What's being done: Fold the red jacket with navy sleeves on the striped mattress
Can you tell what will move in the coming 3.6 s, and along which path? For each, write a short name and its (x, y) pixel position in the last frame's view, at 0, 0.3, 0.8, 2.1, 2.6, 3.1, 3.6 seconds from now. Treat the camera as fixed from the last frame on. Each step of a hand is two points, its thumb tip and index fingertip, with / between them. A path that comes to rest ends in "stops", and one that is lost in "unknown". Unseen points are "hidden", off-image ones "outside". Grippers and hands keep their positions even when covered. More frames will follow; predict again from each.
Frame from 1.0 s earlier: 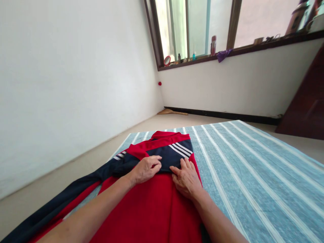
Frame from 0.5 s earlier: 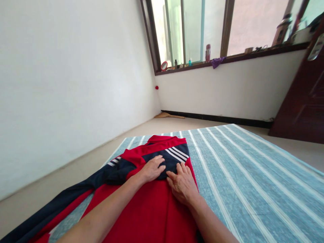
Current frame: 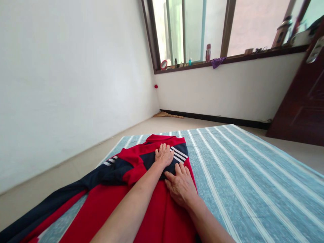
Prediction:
red jacket with navy sleeves: (143, 190) (144, 192) (142, 201) (137, 199) (141, 197) (142, 192) (142, 189)
left hand: (173, 151)/(170, 147) (172, 151)/(168, 146) (144, 180)/(142, 171) (98, 107)/(98, 101) outside unknown
right hand: (167, 180)/(165, 174) (166, 181)/(164, 173) (166, 182)/(164, 174) (165, 182)/(162, 176) (171, 180)/(168, 168) stops

